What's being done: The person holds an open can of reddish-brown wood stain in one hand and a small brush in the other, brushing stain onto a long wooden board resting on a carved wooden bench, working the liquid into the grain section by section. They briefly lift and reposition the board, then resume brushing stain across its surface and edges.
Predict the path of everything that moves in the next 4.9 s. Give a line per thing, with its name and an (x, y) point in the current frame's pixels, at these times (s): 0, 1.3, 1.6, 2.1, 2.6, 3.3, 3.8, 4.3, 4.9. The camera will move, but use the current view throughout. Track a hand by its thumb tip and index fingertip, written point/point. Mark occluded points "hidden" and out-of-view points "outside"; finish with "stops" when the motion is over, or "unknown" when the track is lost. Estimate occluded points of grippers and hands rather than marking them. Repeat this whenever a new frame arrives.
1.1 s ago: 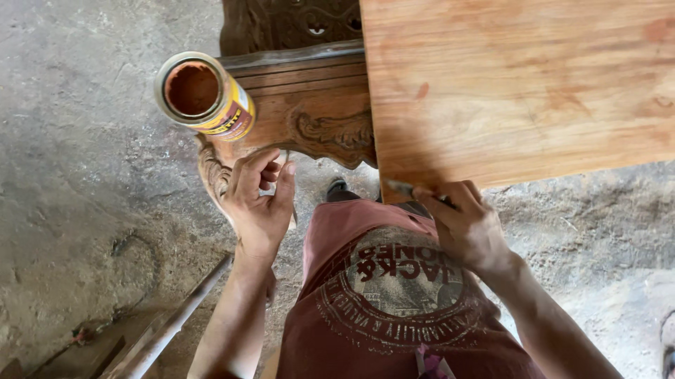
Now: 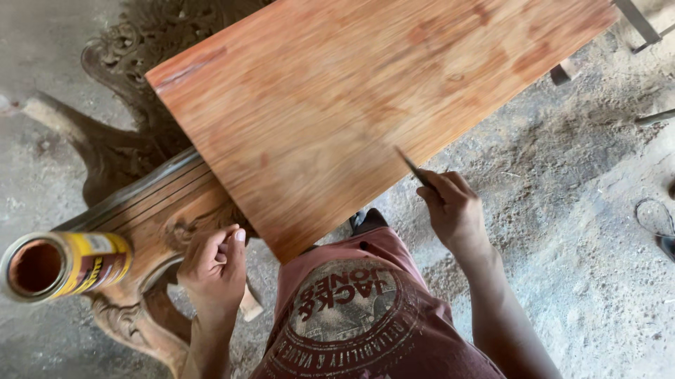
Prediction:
open yellow can of wood stain: (67, 264) (67, 264) (67, 264) (67, 264) (67, 264) (67, 264) (50, 271) (193, 203) (333, 137)
small thin stain applicator tool: (416, 172) outside outside (459, 9) (480, 30) (486, 56) (437, 68) (400, 62) (379, 104)
left hand: (240, 232)/(233, 228) (400, 96)/(393, 88) (400, 97)/(394, 89) (407, 94)/(400, 84) (398, 100)/(390, 90) (265, 145)/(264, 157) (118, 236)/(14, 309) unknown
right hand: (421, 188)/(417, 180) (489, 7)/outside (485, 6)/outside (481, 10)/outside (509, 20)/(490, 14) (492, 69)/(488, 55) (448, 72)/(442, 65) (415, 61)/(402, 52) (404, 97)/(398, 91)

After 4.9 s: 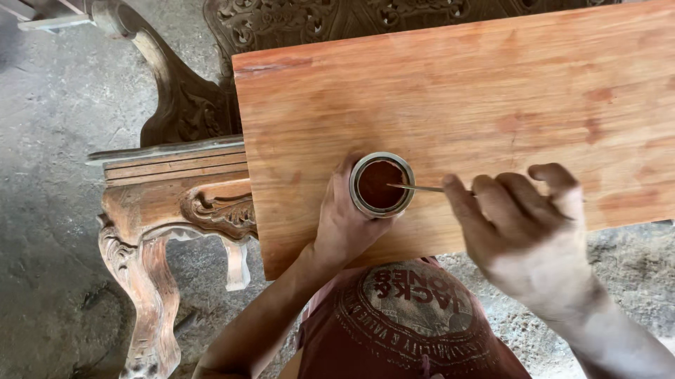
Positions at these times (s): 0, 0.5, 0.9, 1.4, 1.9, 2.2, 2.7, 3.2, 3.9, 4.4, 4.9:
open yellow can of wood stain: (381, 185) (391, 189) (392, 188) (394, 190) (394, 191) (392, 188) (391, 184) (394, 182) (476, 190) outside outside
small thin stain applicator tool: (435, 189) (533, 141) (542, 55) (541, 45) (516, 46) (511, 54) (364, 86) (354, 93) (612, 181) outside outside
left hand: (398, 205)/(362, 156) (406, 213)/(364, 157) (403, 214)/(366, 156) (405, 216)/(366, 158) (406, 216)/(365, 156) (405, 217)/(365, 154) (405, 213)/(365, 149) (411, 211)/(373, 151) (453, 220)/(422, 164) (651, 212)/(638, 159) (626, 207)/(620, 153)
right hand: (462, 196)/(459, 187) (555, 144)/(547, 148) (549, 65)/(546, 44) (549, 52)/(544, 29) (532, 53)/(522, 32) (517, 60)/(507, 43) (382, 89)/(365, 76) (375, 90)/(356, 80) (623, 205)/(624, 189) outside outside

